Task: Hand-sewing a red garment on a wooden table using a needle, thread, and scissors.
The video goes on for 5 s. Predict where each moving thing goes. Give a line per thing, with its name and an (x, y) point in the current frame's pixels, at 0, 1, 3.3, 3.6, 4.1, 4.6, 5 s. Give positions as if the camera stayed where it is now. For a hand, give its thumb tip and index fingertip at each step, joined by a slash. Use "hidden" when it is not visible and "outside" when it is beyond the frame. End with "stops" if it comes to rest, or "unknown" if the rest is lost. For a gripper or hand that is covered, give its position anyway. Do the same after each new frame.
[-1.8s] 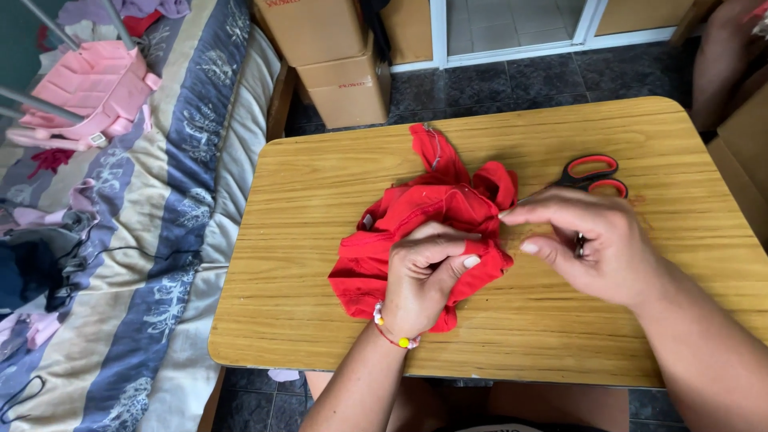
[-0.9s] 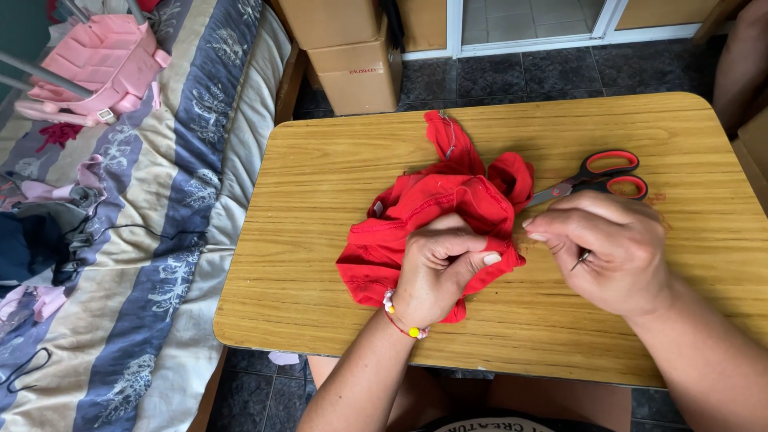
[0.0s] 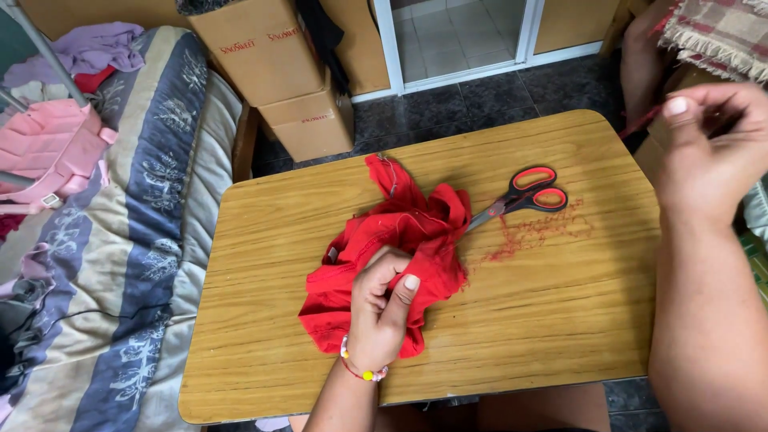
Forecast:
red garment: (386, 250) (373, 255) (368, 261) stops
small black thread snips: hidden hidden (483, 277) (596, 183) (534, 233) (477, 278) (513, 244)
loose red thread: (642, 122) (507, 239) (507, 239) (503, 238) (502, 247) (502, 247) (436, 279)
left hand: (416, 273)/(424, 278) (419, 271)/(425, 272) (416, 307)/(426, 269) (402, 306)/(411, 260) (407, 334)/(421, 318) (407, 327)/(402, 282) (407, 333)/(405, 263)
right hand: (677, 95)/(687, 100) (558, 156)/(582, 174) (454, 317)/(442, 292) (533, 173)/(530, 178) unknown

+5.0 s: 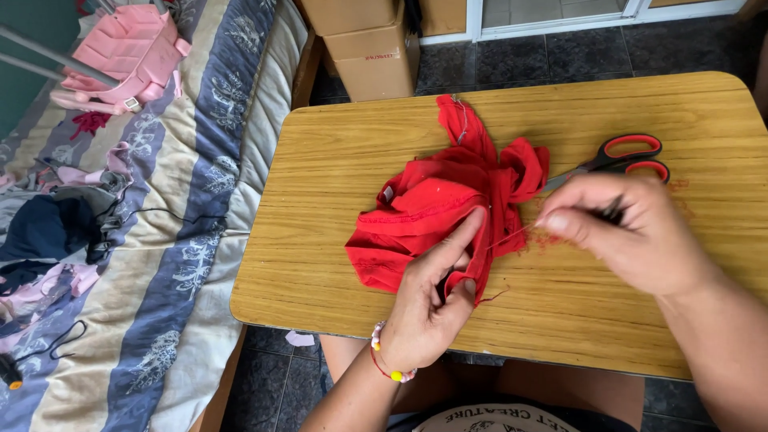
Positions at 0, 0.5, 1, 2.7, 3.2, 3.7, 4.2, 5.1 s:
small black thread snips: (610, 214) hidden hidden hidden (530, 259) hidden hidden (602, 234)
loose red thread: (526, 230) (571, 220) (609, 211) (609, 211) (609, 211) (606, 209) (635, 203) (516, 236)
left hand: (466, 284)/(481, 211) (473, 320)/(516, 258) (494, 302)/(468, 269) (479, 300)/(463, 269) (465, 278)/(466, 264) (461, 298)/(469, 261) (455, 282)/(455, 256) (481, 266)/(480, 270)

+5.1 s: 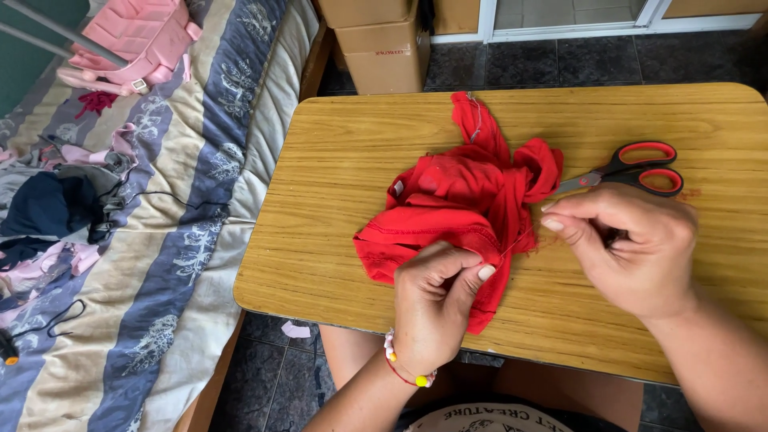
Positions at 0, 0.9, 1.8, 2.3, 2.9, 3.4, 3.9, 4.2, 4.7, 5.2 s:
small black thread snips: (614, 236) (550, 295) (556, 313) (555, 299) (542, 305) (542, 319) (558, 254) (628, 228) (598, 265) (662, 228)
loose red thread: (528, 234) (632, 209) (632, 209) (632, 209) (632, 209) (632, 209) (632, 209) (534, 230) (531, 238) (587, 223)
left hand: (490, 262)/(489, 267) (499, 263)/(495, 265) (483, 252)/(477, 253) (492, 255)/(491, 263) (496, 257)/(490, 264) (467, 240)/(467, 238) (490, 254)/(489, 250) (488, 258)/(489, 257) (500, 254)/(501, 256) (488, 257)/(500, 260)
right hand: (550, 212)/(555, 211) (513, 251)/(516, 256) (520, 271)/(527, 277) (512, 252)/(512, 251) (521, 256)/(525, 269) (518, 274)/(518, 282) (503, 266)/(501, 235) (555, 221)/(557, 219) (562, 216)/(553, 225) (610, 187)/(609, 191)

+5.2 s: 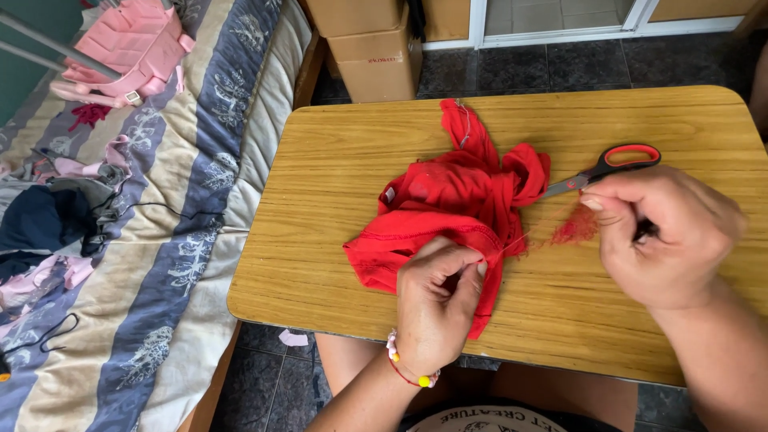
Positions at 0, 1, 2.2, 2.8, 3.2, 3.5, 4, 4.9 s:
red garment: (444, 214) (453, 203) (437, 193) stops
small black thread snips: (644, 229) (555, 255) (579, 188) (575, 203) (570, 193) (554, 206) (560, 250) (545, 255)
loose red thread: (574, 226) (535, 239) stops
left hand: (477, 262)/(489, 265) (496, 285)/(515, 253) (360, 235)/(355, 244) (479, 237)/(479, 237) (470, 246)/(477, 247) (475, 257)/(481, 247) (475, 250)/(476, 236) (459, 240)/(459, 227)
right hand: (593, 190)/(593, 195) (501, 277)/(468, 238) (525, 213)/(531, 218) (523, 214)/(523, 217) (519, 195)/(525, 200) (498, 203)/(500, 204) (496, 233)/(498, 220) (480, 265)/(500, 256)

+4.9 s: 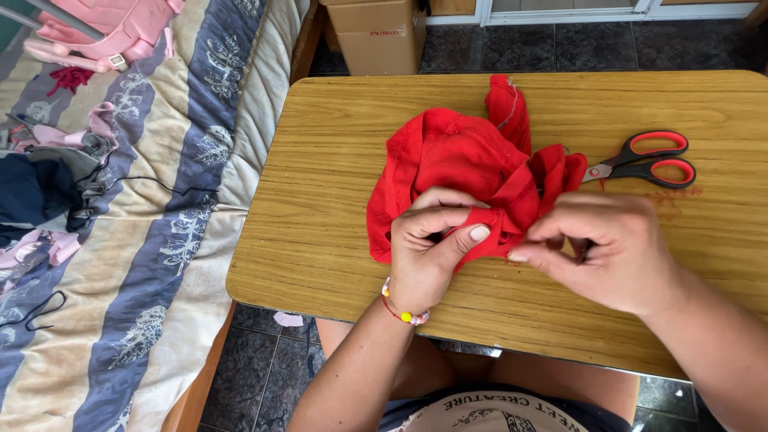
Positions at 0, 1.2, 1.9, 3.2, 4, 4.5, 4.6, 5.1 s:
small black thread snips: (581, 248) (748, 192) (701, 163) (520, 227) (516, 247) (562, 255) (564, 254) (579, 173)
loose red thread: (666, 204) (601, 198) (592, 202) (661, 202) stops
left hand: (487, 229)/(488, 215) (491, 233)/(490, 225) (491, 231)/(491, 221) (493, 233)/(491, 218) (495, 235)/(496, 224) (499, 237)/(502, 226) (501, 238)/(505, 226) (498, 234)/(497, 225)
right hand: (508, 256)/(530, 247) (670, 148)/(674, 150) (632, 130)/(648, 137) (515, 233)/(519, 231) (524, 248)/(521, 244) (528, 221)/(516, 223) (542, 215)/(528, 222) (564, 200)/(585, 127)

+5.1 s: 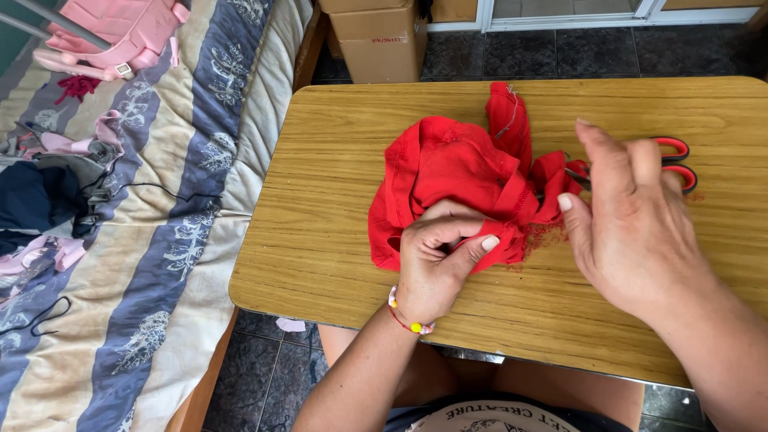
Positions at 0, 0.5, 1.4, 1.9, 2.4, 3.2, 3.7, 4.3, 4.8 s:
small black thread snips: (578, 178) (533, 232) (531, 228) (530, 231) (530, 236) (575, 242) (674, 201) (754, 151) (592, 243)
loose red thread: (546, 236) (546, 236) (546, 236) (546, 236) (546, 236) (546, 236) (579, 211) (614, 219) (614, 219)
left hand: (498, 239)/(497, 230) (491, 234)/(491, 217) (493, 237)/(492, 218) (492, 240)/(493, 223) (497, 240)/(496, 228) (497, 237)/(505, 226) (498, 238)/(504, 228) (514, 253)/(517, 246) (531, 256)/(536, 259)
right hand: (564, 205)/(584, 132) (516, 236)/(536, 229) (514, 233)/(534, 223) (512, 235)/(533, 226) (511, 245)/(522, 228) (520, 236)/(516, 205) (604, 164)/(615, 166) (695, 123)/(693, 114) (545, 237)/(532, 230)

